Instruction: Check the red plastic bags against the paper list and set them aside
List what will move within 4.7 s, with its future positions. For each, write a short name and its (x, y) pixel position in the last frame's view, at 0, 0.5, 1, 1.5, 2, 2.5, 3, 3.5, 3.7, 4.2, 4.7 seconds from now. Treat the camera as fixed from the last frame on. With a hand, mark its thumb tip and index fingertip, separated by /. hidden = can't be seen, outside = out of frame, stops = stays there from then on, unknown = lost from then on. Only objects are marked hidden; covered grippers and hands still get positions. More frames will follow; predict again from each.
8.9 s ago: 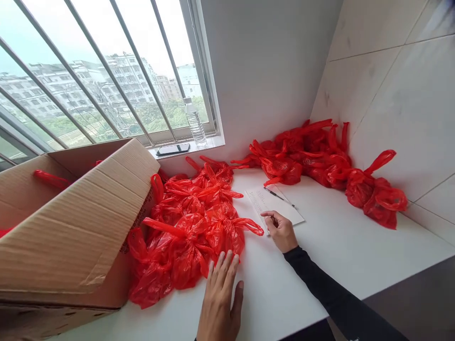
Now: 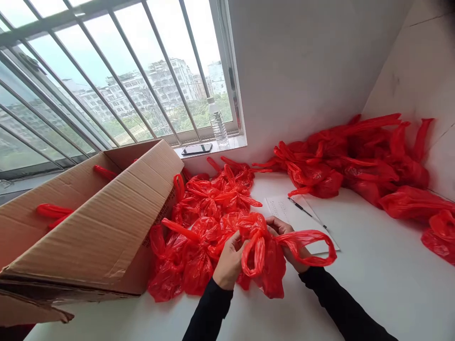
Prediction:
knotted red plastic bag: (256, 239) (245, 236) (256, 241) (253, 235) (250, 238) (252, 246) (249, 236) (252, 234) (249, 234) stops
left hand: (259, 243)/(257, 230) (243, 232)/(242, 226) (242, 242)/(247, 231) (251, 241)/(248, 231) (247, 239)/(245, 230) (254, 245)/(248, 243) (245, 239)/(235, 225) (253, 241)/(249, 228) (250, 239)/(245, 226) (256, 242)/(244, 218) (253, 240)/(247, 226)
right hand: (264, 226)/(260, 227) (260, 236)/(251, 230) (266, 232)/(260, 228) (263, 228)/(252, 221) (262, 229)/(254, 229) (262, 231)/(257, 228) (263, 235)/(256, 222) (268, 227)/(260, 222) (264, 232)/(257, 220) stops

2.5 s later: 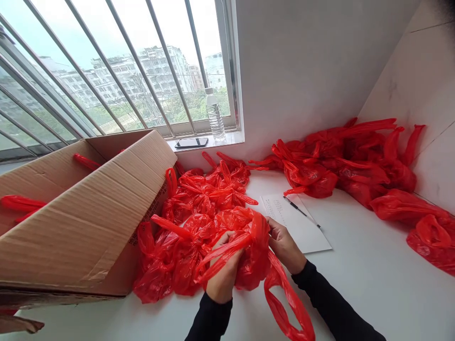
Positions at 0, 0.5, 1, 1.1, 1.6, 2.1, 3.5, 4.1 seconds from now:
knotted red plastic bag: (247, 246) (245, 236) (248, 234) (245, 234) (247, 232) (244, 230) (248, 235) (254, 241)
left hand: (249, 245)/(243, 243) (240, 239)/(231, 224) (250, 241)/(245, 227) (246, 239)/(241, 225) (252, 242)/(240, 216) (249, 240)/(243, 225) (245, 245)/(241, 238) (248, 238)/(250, 224)
right hand: (258, 231)/(253, 228) (259, 234)/(252, 221) (264, 227)/(257, 221) (260, 232)/(253, 219) (260, 229)/(252, 223) (261, 230)/(252, 220) (266, 224)/(256, 218) (265, 229)/(256, 226)

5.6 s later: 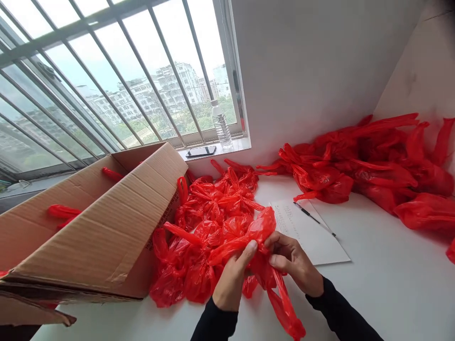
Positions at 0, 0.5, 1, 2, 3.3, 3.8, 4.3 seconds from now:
knotted red plastic bag: (259, 242) (221, 180) (199, 174) (200, 177) (206, 169) stops
knotted red plastic bag: (451, 250) (451, 250) (451, 250) (451, 250) (451, 250) outside hidden
left hand: (255, 242)/(263, 236) (212, 188)/(215, 186) (203, 172)/(199, 174) (195, 174)/(190, 171) unknown
right hand: (269, 256)/(265, 252) (288, 221)/(290, 217) (278, 225)/(282, 222) (273, 226)/(273, 228) (412, 237)/(426, 240) outside unknown

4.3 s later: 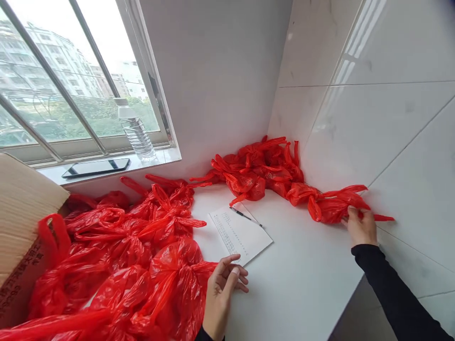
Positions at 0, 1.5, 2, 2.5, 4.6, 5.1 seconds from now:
left hand: (239, 267)/(241, 258) (210, 265)/(212, 254) (210, 262)/(205, 247) (202, 262)/(203, 252) (206, 263)/(209, 256) (208, 263)/(210, 251)

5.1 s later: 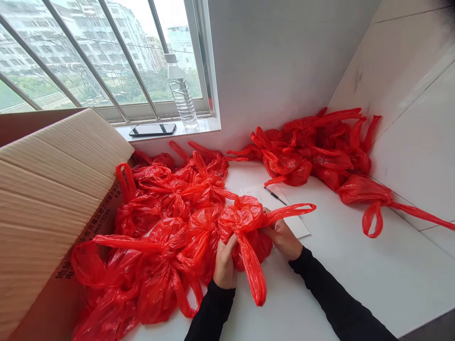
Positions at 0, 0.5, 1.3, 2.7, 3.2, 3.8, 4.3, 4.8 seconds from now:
knotted red plastic bag: (246, 228) (245, 227) (242, 220) (237, 218) (240, 214) stops
left hand: (237, 230)/(239, 220) (238, 230)/(240, 226) (244, 237)/(239, 226) (241, 233)/(236, 220) (248, 241)/(236, 220) (244, 236)/(234, 222) stops
right hand: (254, 226)/(248, 218) (253, 228)/(247, 224) (258, 220)/(253, 215) (254, 226)/(247, 226) (258, 221)/(254, 207) (257, 227)/(250, 208) (253, 240)/(249, 211) (255, 231)/(250, 211)

